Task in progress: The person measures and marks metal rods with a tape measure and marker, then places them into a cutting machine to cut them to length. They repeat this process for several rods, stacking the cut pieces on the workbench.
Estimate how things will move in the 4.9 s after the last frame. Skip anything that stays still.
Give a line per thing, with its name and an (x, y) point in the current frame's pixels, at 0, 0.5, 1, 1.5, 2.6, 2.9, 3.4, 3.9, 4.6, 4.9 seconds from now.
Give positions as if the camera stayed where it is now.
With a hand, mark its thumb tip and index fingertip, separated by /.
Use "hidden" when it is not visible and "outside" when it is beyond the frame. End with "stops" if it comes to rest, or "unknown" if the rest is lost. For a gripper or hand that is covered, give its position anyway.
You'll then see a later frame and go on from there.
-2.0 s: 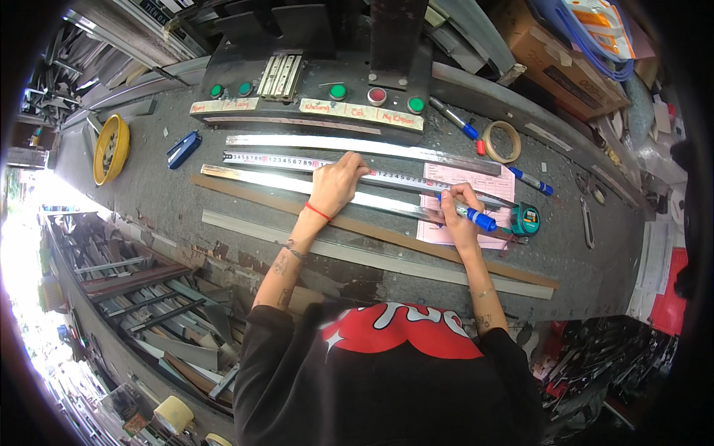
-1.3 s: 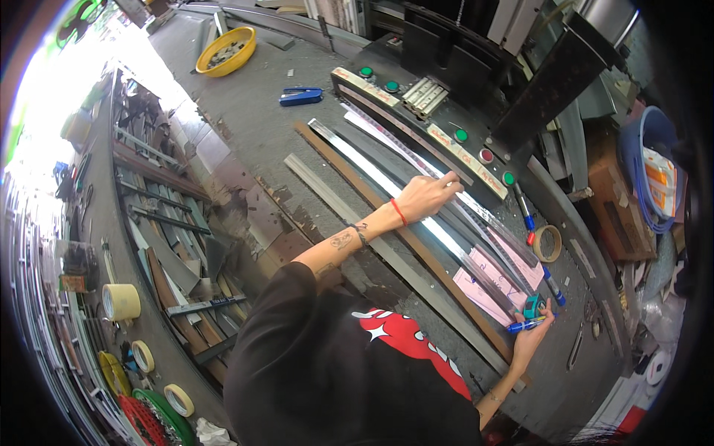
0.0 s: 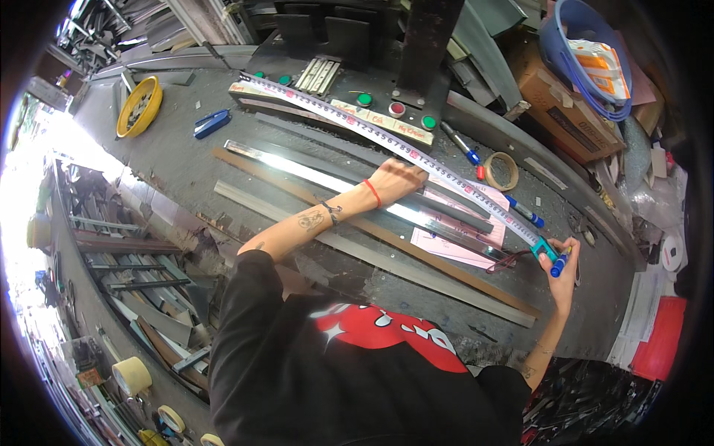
teal tape measure: (543, 250) (537, 224) (532, 227) (523, 236) (522, 228) (525, 228) (523, 227) (518, 229) (517, 239) (517, 239)
blue marker: (559, 264) (554, 228) (548, 230) (539, 236) (537, 224) (541, 222) (537, 226) (524, 241) (454, 236) (453, 236)
gray and silver metal strip: (388, 157) (376, 167) stops
gray and silver metal strip: (375, 177) (375, 177) (375, 177) (375, 177) (375, 177) (375, 177) (375, 177) (375, 177) (375, 177) (369, 193)
left hand: (414, 182)/(414, 178) (425, 252)/(414, 245) (437, 415)/(446, 425) (439, 413)/(448, 422) (391, 171)/(398, 157) (387, 168)/(388, 159) (391, 170)/(385, 164) (386, 167)/(381, 165) stops
right hand: (541, 255)/(561, 245) (536, 230)/(553, 215) (531, 232)/(549, 219) (523, 238)/(541, 224) (524, 229)/(542, 223) (527, 224)/(543, 218) (523, 226)/(540, 218) (514, 237)/(532, 224) (444, 225)/(458, 214) (438, 228)/(457, 217)

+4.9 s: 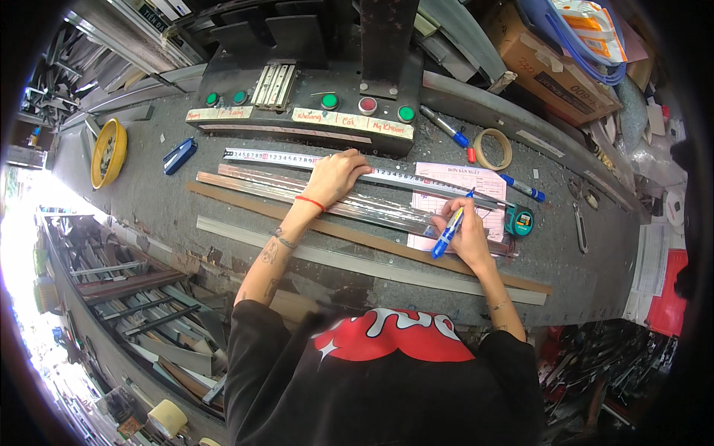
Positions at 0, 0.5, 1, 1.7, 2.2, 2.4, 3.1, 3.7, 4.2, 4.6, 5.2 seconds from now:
blue marker: (451, 227) (479, 210) (470, 212) (472, 212) (472, 211) (478, 212) (503, 226) (499, 219) (564, 252) (581, 303) (477, 271)
blue marker cap: hidden hidden hidden hidden hidden hidden hidden hidden hidden (347, 231) (396, 271)
left hand: (368, 169)/(364, 168) (368, 169)/(364, 169) (370, 170)/(364, 170) (370, 170)/(365, 170) (369, 170)/(365, 170) (369, 170)/(365, 170) (320, 156)/(316, 154) (315, 160)/(311, 161) (392, 205)/(408, 188) (355, 240)/(368, 221) (405, 273)/(415, 251)
right hand: (434, 221)/(452, 207) (443, 189)/(444, 190) (441, 187)/(447, 193) (441, 187)/(446, 194) (441, 187)/(446, 194) (449, 187)/(453, 190) (500, 218)/(524, 205) (500, 213)/(521, 206) (564, 236)/(576, 234) (583, 285)/(588, 276) (481, 294)/(479, 272)

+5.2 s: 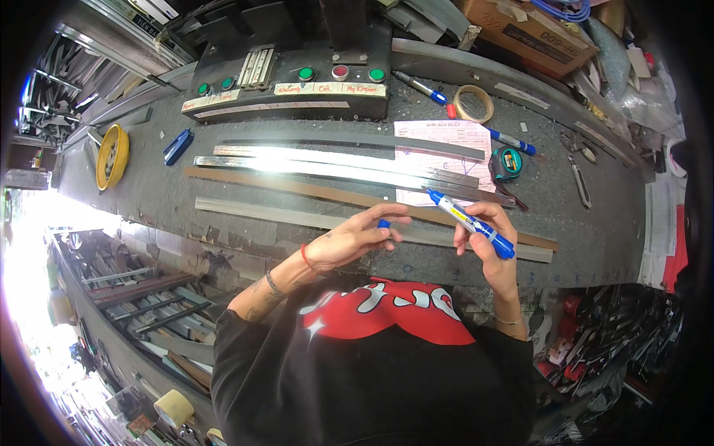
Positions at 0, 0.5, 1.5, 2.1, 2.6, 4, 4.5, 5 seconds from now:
blue marker: (471, 223) (465, 244) (440, 289) (527, 184) stops
blue marker cap: (384, 225) (398, 231) (404, 258) hidden hidden hidden hidden hidden
gray and silver metal strip: (353, 139) (353, 139) (353, 139) (324, 133) (119, 88) (199, 75) (307, 62) (307, 62)
left hand: (392, 224)/(403, 205) (402, 246)/(414, 216) (405, 268)/(408, 256) (311, 134)/(315, 126) (102, 117)/(102, 100) (149, 93)/(140, 86) (166, 84)/(170, 75) (201, 121)/(201, 101)
right hand: (471, 235)/(467, 214) (479, 244)/(473, 234) (439, 297)/(430, 297) (541, 188)/(567, 160) (262, 119)/(283, 70) (265, 157)/(284, 128) (317, 159)/(334, 133) (449, 77)/(460, 55)

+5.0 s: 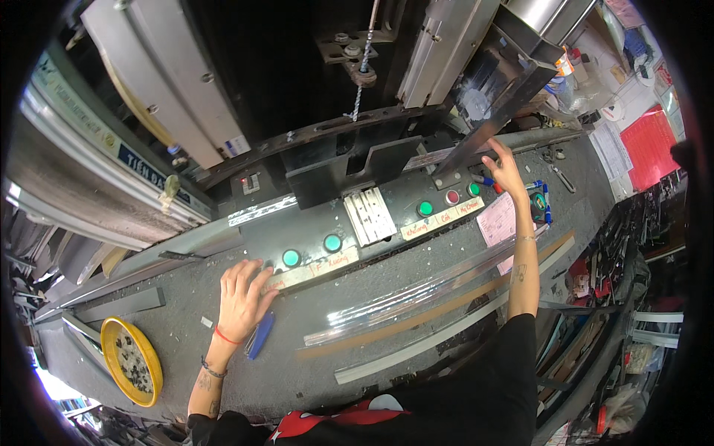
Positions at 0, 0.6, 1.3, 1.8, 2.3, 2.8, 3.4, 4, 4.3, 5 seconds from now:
gray and silver metal strip: (351, 178) (344, 183) (341, 185) (342, 182) (339, 177) stops
left hand: (271, 292)/(267, 269) (288, 303)/(288, 277) (292, 299)/(294, 272) (294, 297)/(290, 274) (328, 288)/(332, 259) (298, 295)/(295, 266) (299, 293)/(295, 267) (300, 295)/(293, 261) (328, 288)/(330, 256) (350, 323)/(358, 309)
right hand: (485, 159)/(486, 138) (474, 159)/(477, 149) (475, 157)/(471, 146) (471, 156)/(469, 148) (471, 152)/(471, 141) (472, 150)/(469, 138) (471, 151)/(471, 143) (491, 149)/(498, 137) (483, 194)/(482, 182) (448, 202)/(451, 207)

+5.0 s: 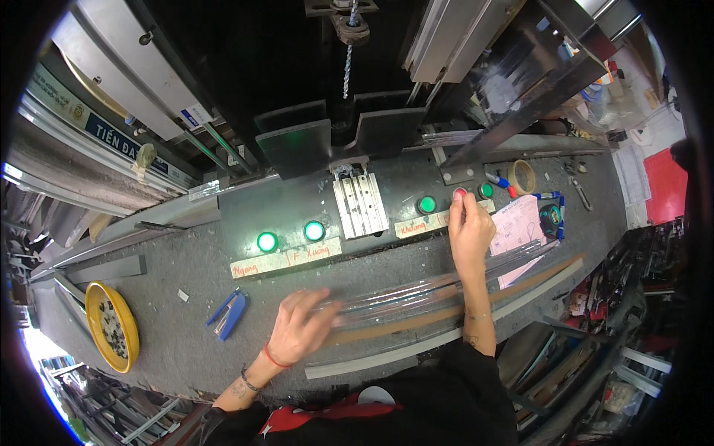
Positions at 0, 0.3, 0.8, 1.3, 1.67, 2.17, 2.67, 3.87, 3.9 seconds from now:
gray and silver metal strip: (340, 162) (340, 162) (340, 162) (340, 162) (340, 162) (340, 162) (340, 162) (303, 145) (303, 144)
left hand: (327, 317)/(336, 305) (328, 325)/(338, 313) (311, 322)/(321, 307) (290, 277)/(280, 245) (300, 252)/(293, 221) (329, 241)/(346, 218) (301, 239)/(293, 215) (252, 174)/(246, 161) (248, 173)/(244, 160)
right hand: (456, 199)/(458, 205) (459, 199)/(462, 197) (458, 201)/(462, 199) (455, 309)/(469, 292) (414, 352)/(427, 339) (397, 345)/(411, 335) stops

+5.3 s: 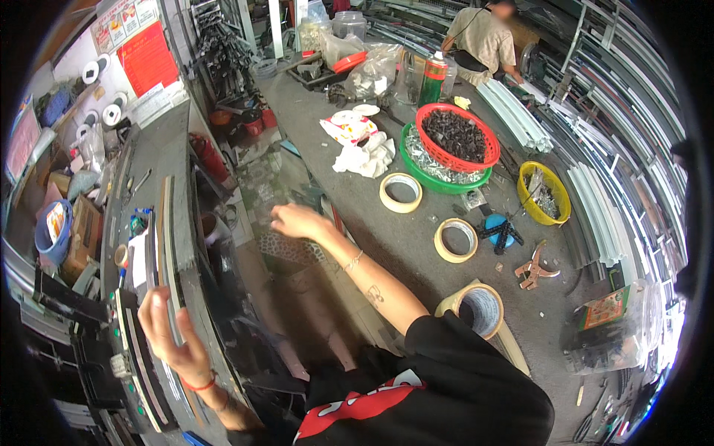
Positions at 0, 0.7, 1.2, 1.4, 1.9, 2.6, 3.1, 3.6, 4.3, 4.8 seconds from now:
gray and silver metal strip: hidden hidden hidden hidden hidden hidden hidden hidden (190, 330) (193, 311)
left hand: (172, 314)/(155, 298) (197, 367)/(133, 333) (395, 274)/(394, 264) (428, 288)/(423, 294) (426, 293)/(419, 298) (427, 289)/(422, 295) (426, 289)/(422, 295) (433, 292)/(426, 294) (200, 305)/(183, 303) (185, 369)/(180, 376)
right hand: (272, 227)/(276, 220) (299, 227)/(301, 211) (291, 236)/(292, 220) (290, 238)/(292, 226) (282, 230)/(283, 223) (315, 185)/(301, 187) (318, 185)/(302, 187) (330, 180)/(312, 184) (273, 221)/(270, 225) (204, 271)/(203, 274)

